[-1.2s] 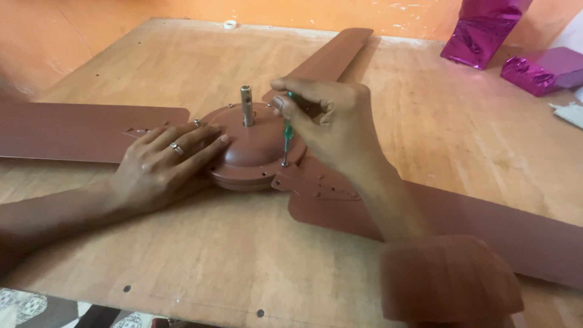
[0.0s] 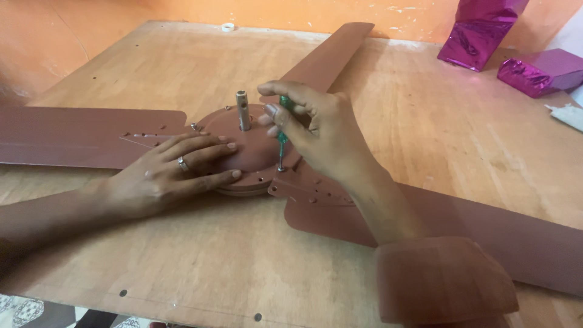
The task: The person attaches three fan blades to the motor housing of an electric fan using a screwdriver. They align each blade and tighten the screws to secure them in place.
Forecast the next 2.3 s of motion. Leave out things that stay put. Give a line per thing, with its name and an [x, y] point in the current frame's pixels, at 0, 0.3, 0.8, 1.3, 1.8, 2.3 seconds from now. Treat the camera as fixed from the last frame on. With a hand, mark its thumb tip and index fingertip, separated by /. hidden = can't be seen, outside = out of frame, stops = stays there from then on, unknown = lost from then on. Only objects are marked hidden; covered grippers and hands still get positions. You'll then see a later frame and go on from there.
green-handled screwdriver: [282, 135] [284, 135] [283, 135] [277, 143] [285, 129] [295, 152]
right hand: [272, 109]/[262, 87] [279, 108]/[267, 88] [276, 107]/[266, 87] [262, 115]/[248, 93] [286, 98]/[267, 72] [283, 166]/[298, 162]

